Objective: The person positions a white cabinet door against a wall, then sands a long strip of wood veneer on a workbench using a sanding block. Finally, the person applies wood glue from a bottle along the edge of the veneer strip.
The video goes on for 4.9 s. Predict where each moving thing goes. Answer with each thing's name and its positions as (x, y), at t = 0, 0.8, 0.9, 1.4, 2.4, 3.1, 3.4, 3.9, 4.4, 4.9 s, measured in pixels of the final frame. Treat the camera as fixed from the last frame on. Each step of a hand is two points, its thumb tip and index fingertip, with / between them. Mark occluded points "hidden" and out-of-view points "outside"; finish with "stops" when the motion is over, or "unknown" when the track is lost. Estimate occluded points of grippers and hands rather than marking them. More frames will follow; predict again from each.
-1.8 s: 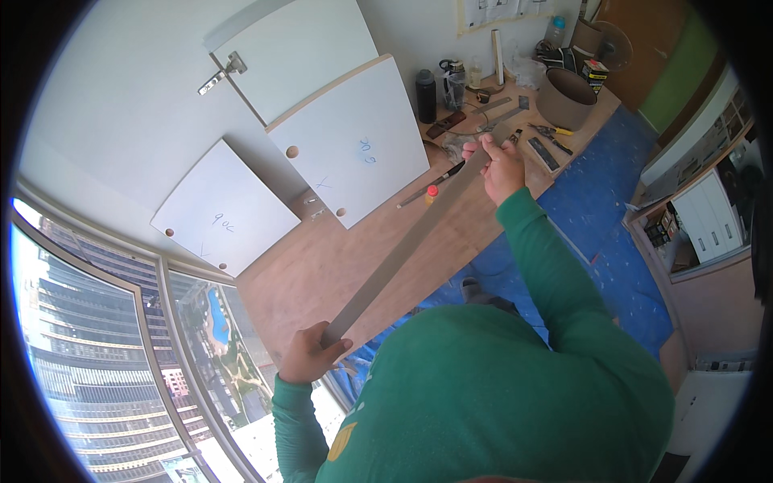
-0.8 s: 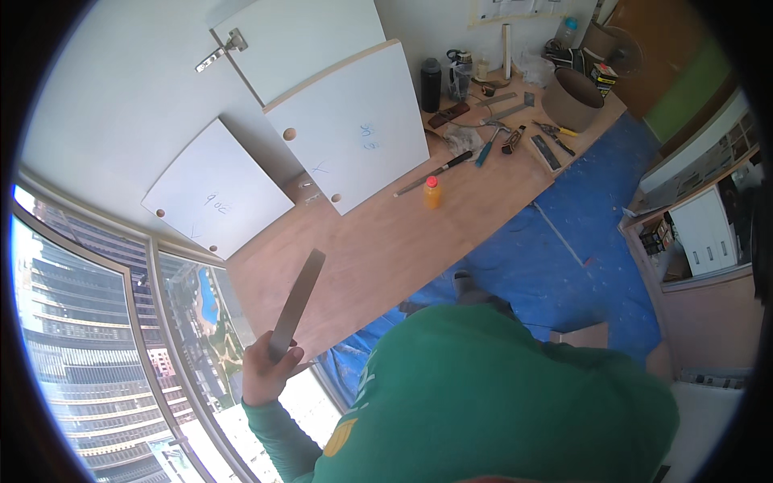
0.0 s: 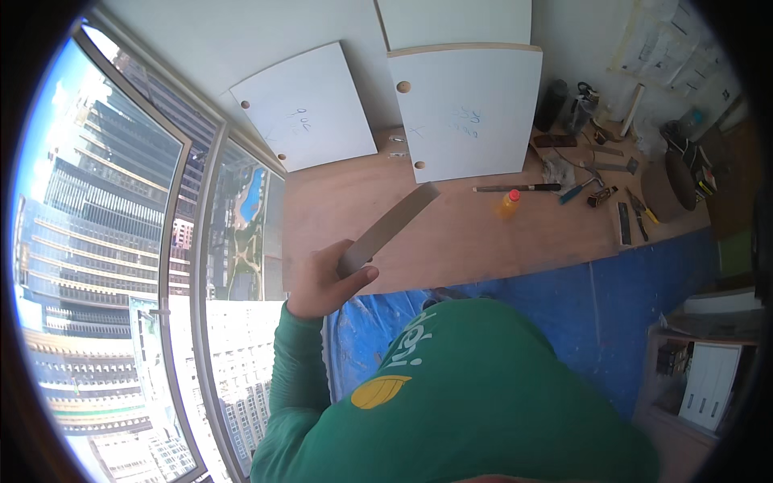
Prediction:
long grey-brown veneer strip: (368, 245) (453, 312) (466, 305) (487, 274) (441, 297) (451, 272) (505, 247) (524, 279) (481, 241) (480, 266)
left hand: (375, 273)/(362, 263) (473, 318)/(455, 307) (483, 323)/(465, 313) (480, 320)/(456, 305) (447, 318)/(419, 315) (470, 283)/(446, 282) (503, 271)/(504, 262) (464, 262)/(473, 267) (502, 256)/(497, 235) (439, 244)/(433, 233)
right hand: (525, 327)/(526, 333) (503, 281)/(483, 246) (502, 300)/(488, 277) (543, 227)/(552, 237) (572, 233)/(574, 241) (544, 260)/(548, 266) (534, 236)/(518, 241) (526, 215)/(511, 232) (495, 266)/(493, 276) (496, 291)/(498, 284)

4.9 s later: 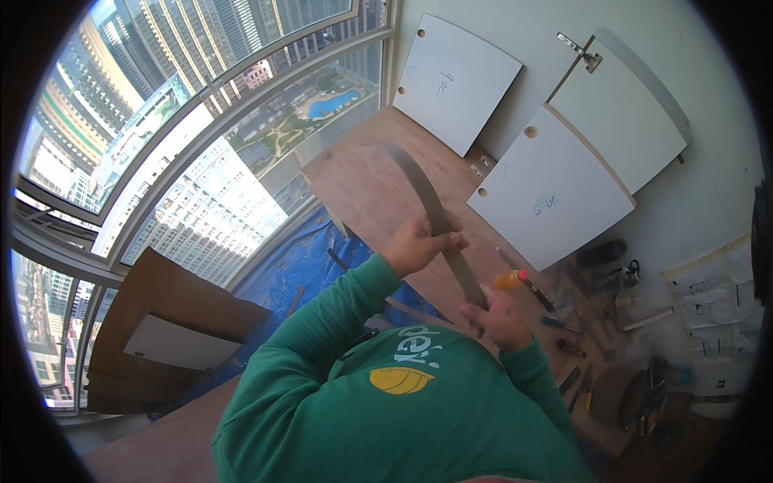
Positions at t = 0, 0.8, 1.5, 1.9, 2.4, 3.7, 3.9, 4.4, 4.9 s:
long grey-brown veneer strip: (466, 280) (443, 289) (437, 292) (436, 298) (480, 321) (485, 304) stops
left hand: (455, 237)/(458, 227) (369, 206)/(367, 195) (345, 199)/(341, 191) (334, 195)/(336, 205) (369, 298)/(370, 290) (374, 324)/(366, 320) (368, 322)/(361, 319) (370, 316)/(369, 314) (392, 295)/(384, 299)
right hand: (461, 308)/(465, 306) (470, 333)/(471, 327) (467, 334)/(469, 327) (469, 329)/(472, 336) (474, 340)/(476, 330) (478, 316)/(478, 319) stops

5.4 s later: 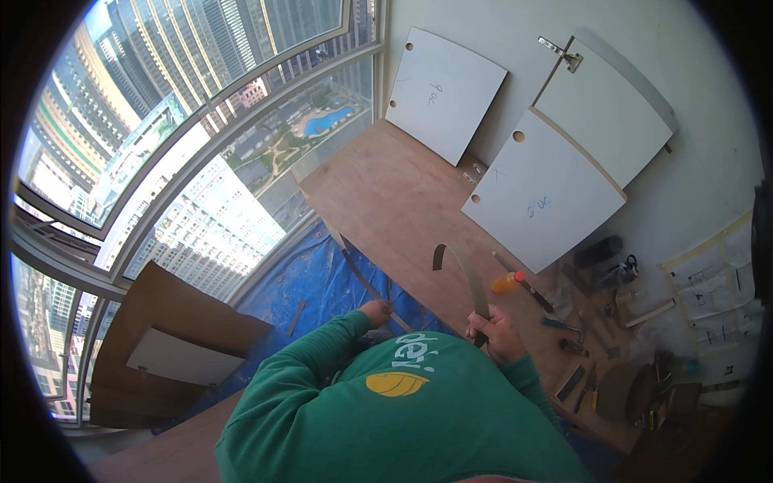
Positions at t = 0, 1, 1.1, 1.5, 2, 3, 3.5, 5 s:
long grey-brown veneer strip: (481, 308) (491, 311) (486, 308) (488, 298) (461, 278) (389, 217) (341, 150) (388, 240)
left hand: (391, 312)/(388, 315) (458, 334)/(459, 318) (455, 332)/(453, 320) (420, 312)/(414, 299) (364, 253)/(370, 244) (266, 173)/(262, 172) (252, 87)/(251, 82) (377, 237)/(369, 238)
right hand: (473, 315)/(472, 321) (543, 270)/(533, 273) (555, 267)/(547, 267) (613, 277)/(605, 274) (622, 313)/(622, 307) (570, 283)/(567, 274) (539, 275)/(541, 269) (511, 347)/(514, 346)

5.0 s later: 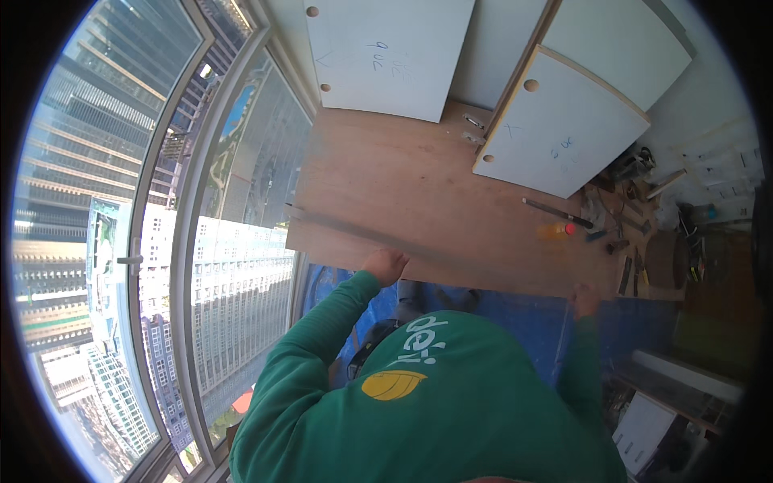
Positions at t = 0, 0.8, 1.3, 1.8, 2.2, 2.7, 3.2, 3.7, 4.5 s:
long grey-brown veneer strip: (417, 252) (452, 255) (465, 253) stops
left hand: (408, 260)/(398, 263) (505, 265)/(517, 260) (509, 270)/(520, 265) stops
right hand: (577, 285)/(578, 281) (549, 265)/(552, 261) (537, 240)/(548, 232) (537, 239)/(549, 230) (552, 224)/(558, 215) (558, 221)/(556, 220) (549, 223)/(553, 222) (548, 230)/(552, 218) (544, 225)/(554, 216)

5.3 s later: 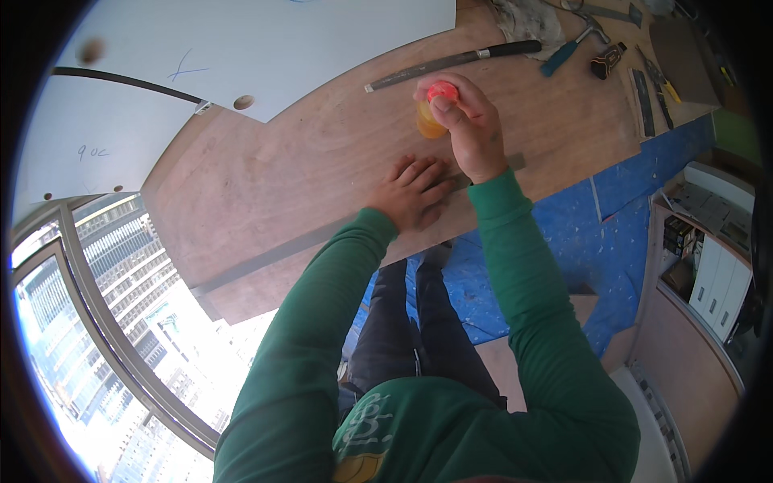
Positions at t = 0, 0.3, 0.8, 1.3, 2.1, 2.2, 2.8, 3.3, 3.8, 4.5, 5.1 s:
yellow glue bottle with red cap: (435, 111) (440, 111) (440, 115) (431, 117) (435, 116) (431, 115) (429, 124) (433, 130) (429, 134) (432, 143) (432, 142)
right hand: (434, 95)/(422, 85) (446, 88)/(428, 92) (480, 83)/(424, 100) (437, 102)/(417, 97) (476, 79)/(420, 94) (463, 91)/(415, 91) (429, 131)/(417, 102) (449, 103)/(422, 117) (448, 127)/(415, 124) (443, 124)/(435, 131) (433, 137)/(426, 139)

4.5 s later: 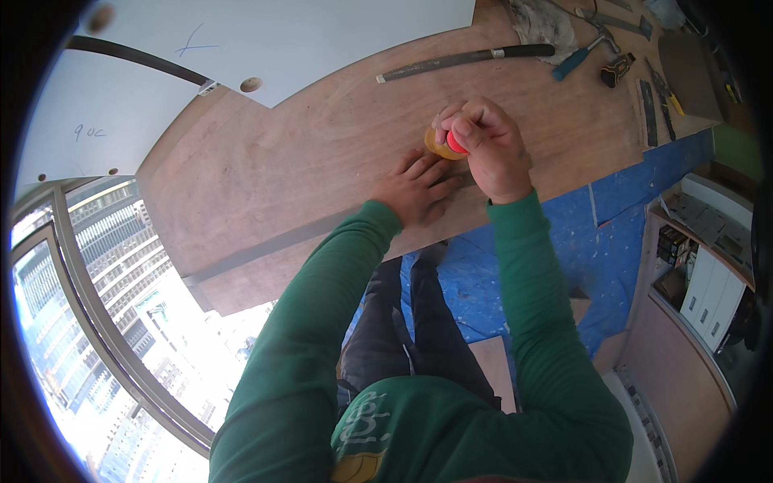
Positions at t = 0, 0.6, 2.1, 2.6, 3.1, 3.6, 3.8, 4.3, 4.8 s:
right hand: (460, 124)/(451, 131) (449, 137)/(441, 139) (450, 136)/(434, 124) (458, 125)/(441, 138) (450, 161)/(437, 126) (439, 144)/(433, 112) (449, 132)/(434, 115) (450, 117)/(438, 125) (426, 151)/(434, 133)

